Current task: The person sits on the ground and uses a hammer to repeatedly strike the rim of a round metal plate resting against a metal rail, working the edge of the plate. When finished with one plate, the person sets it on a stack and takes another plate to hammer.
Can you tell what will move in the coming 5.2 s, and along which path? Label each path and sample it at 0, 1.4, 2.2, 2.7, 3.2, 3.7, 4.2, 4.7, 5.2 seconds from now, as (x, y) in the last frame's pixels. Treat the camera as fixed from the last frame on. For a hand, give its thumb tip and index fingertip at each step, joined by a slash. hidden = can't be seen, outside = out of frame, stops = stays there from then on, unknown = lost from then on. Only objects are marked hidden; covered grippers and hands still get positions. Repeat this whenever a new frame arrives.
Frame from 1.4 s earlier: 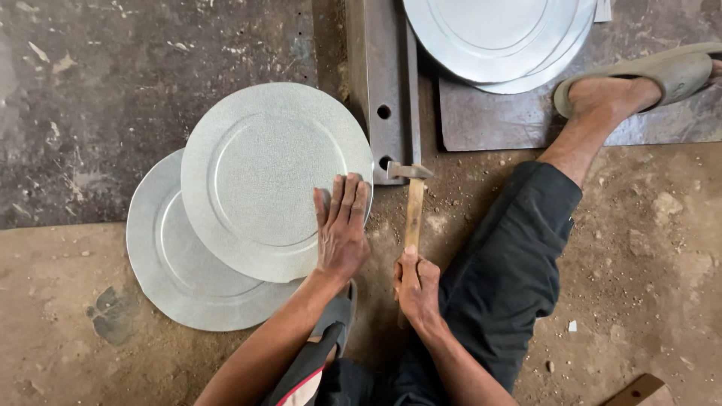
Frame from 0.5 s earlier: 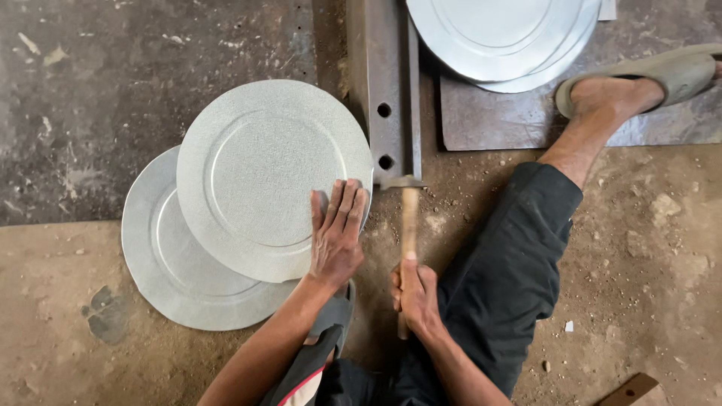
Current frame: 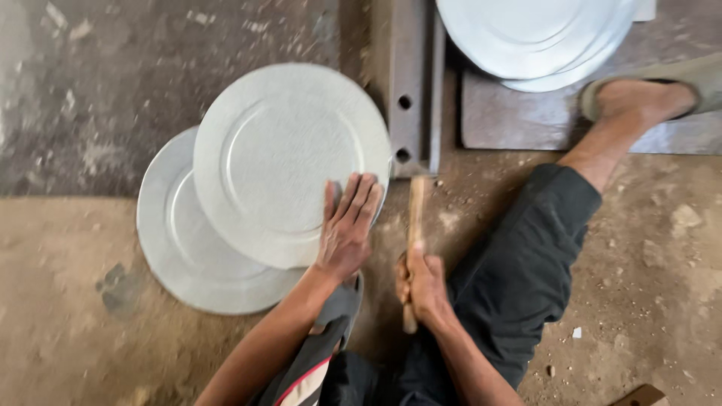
wooden-handled hammer: (415, 229) (426, 214) (424, 215) (416, 221) (454, 221) (468, 224) (435, 226) (427, 217) (411, 227)
left hand: (360, 220)/(376, 185) (360, 230)/(376, 195) (356, 231)/(374, 199) (347, 227)/(375, 199) (358, 238)/(371, 205) (357, 244)/(369, 209) (350, 244)/(369, 213) (356, 255)/(368, 218) (355, 258)/(368, 219)
right hand: (439, 243)/(418, 262) (428, 234)/(418, 261) (428, 237)/(421, 261) (428, 241)/(414, 260) (442, 237)/(421, 253) (447, 245)/(425, 261) (429, 243)/(410, 258) (425, 239)/(411, 261) (415, 250)/(406, 271)

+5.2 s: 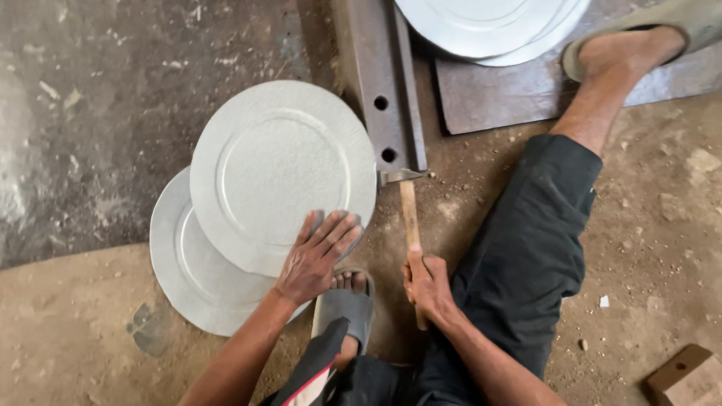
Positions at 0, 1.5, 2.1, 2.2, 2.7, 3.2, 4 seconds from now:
wooden-handled hammer: (411, 226) (447, 218) (456, 214) (408, 225) (439, 208) (448, 219) (426, 221)
left hand: (353, 269)/(357, 228) (339, 270)/(356, 238) (332, 272)/(353, 240) (330, 273)/(352, 243) (323, 269)/(351, 247) (316, 267)/(347, 247) (361, 216)/(367, 177)
right hand: (418, 249)/(412, 271) (439, 237)/(420, 262) (436, 235)/(421, 253) (423, 241)/(414, 260) (430, 240)/(423, 265) (435, 238)/(417, 266) (428, 235)/(420, 268)

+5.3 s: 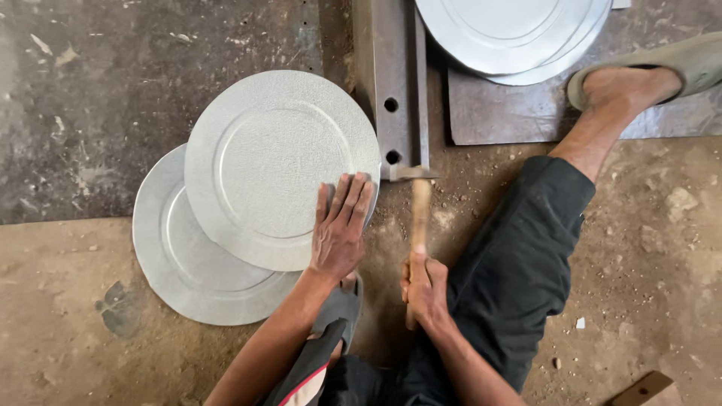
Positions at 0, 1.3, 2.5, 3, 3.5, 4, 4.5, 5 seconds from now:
wooden-handled hammer: (419, 226) (430, 221) (412, 226) (412, 225) (455, 222) (442, 225) (425, 216) (404, 228)
left hand: (348, 224)/(366, 185) (346, 229)/(365, 194) (350, 244)/(361, 208) (351, 252)/(360, 211) (355, 263)/(356, 216) (344, 256)/(356, 217) (338, 257)/(357, 223) (346, 273)/(355, 227)
right hand: (422, 249)/(407, 272) (435, 237)/(415, 259) (414, 250)/(403, 272) (425, 241)/(408, 260) (428, 246)/(416, 262) (429, 241)/(411, 259) (423, 238)/(408, 261) (405, 249)/(396, 274)

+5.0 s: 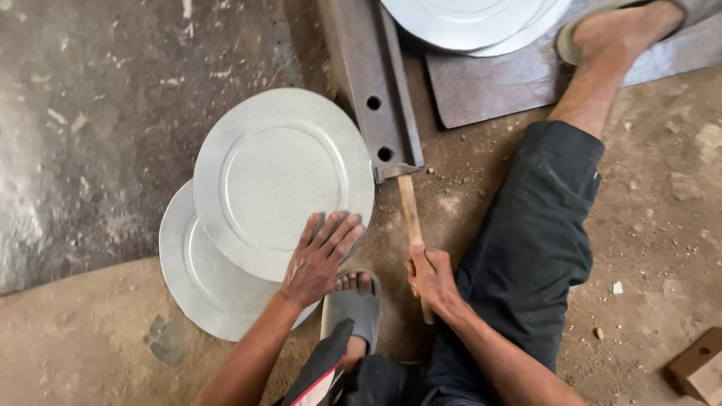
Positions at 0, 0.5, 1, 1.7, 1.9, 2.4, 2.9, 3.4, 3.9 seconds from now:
wooden-handled hammer: (412, 221) (427, 213) (456, 206) (409, 224) (411, 220) (436, 206) (410, 218) (407, 221) (454, 204)
left hand: (359, 274)/(358, 228) (350, 273)/(359, 232) (349, 279)/(358, 235) (340, 270)/(352, 235) (340, 277)/(341, 232) (360, 226)/(362, 190) (355, 235)/(360, 192) (352, 235)/(361, 193) (353, 239)/(361, 199)
right hand: (416, 242)/(412, 267) (437, 231)/(423, 257) (434, 240)/(425, 266) (414, 237)/(412, 270) (418, 232)/(415, 265) (431, 241)/(425, 268) (411, 236)/(406, 263) (420, 238)/(412, 266) (435, 229)/(417, 255)

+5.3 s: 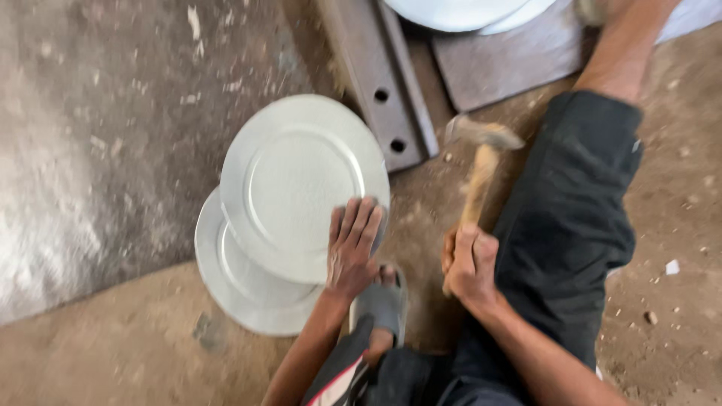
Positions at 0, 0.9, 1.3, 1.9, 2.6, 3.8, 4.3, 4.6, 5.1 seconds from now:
wooden-handled hammer: (477, 192) (463, 194) (443, 203) (447, 195) (472, 193) (427, 217) (435, 210) (434, 210) (443, 196)
left hand: (373, 242)/(376, 207) (377, 249)/(376, 213) (372, 252)/(376, 216) (379, 259)/(376, 222) (366, 265)/(375, 228) (380, 276)/(370, 229) (383, 217)/(373, 173) (378, 219)/(373, 175) (380, 226)/(377, 183)
right hand: (454, 228)/(447, 259) (449, 224)/(442, 249) (446, 224)/(437, 253) (450, 216)/(439, 245) (449, 224)/(441, 247) (430, 233)/(436, 270) (438, 230)/(435, 264) (438, 230)/(434, 264) (444, 230)/(445, 258)

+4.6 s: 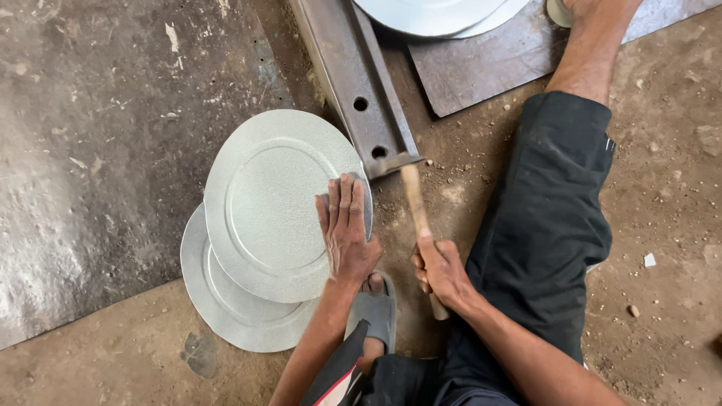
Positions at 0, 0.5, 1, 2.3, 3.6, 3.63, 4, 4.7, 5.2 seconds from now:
wooden-handled hammer: (419, 213) (426, 198) (446, 194) (412, 214) (438, 192) (451, 191) (425, 204) (418, 209) (421, 198)
left hand: (363, 225)/(355, 181) (365, 232)/(358, 189) (361, 233)/(357, 187) (360, 233)/(359, 194) (355, 245)/(359, 206) (355, 245)/(359, 206) (354, 247)/(360, 207) (352, 252)/(360, 215) (352, 257)/(361, 221)
right hand: (423, 233)/(421, 267) (428, 232)/(431, 260) (440, 220)/(429, 246) (419, 234)/(419, 261) (435, 218)/(427, 242) (435, 219)/(426, 243) (433, 224)/(422, 253) (425, 226)/(421, 255) (419, 231)/(428, 256)

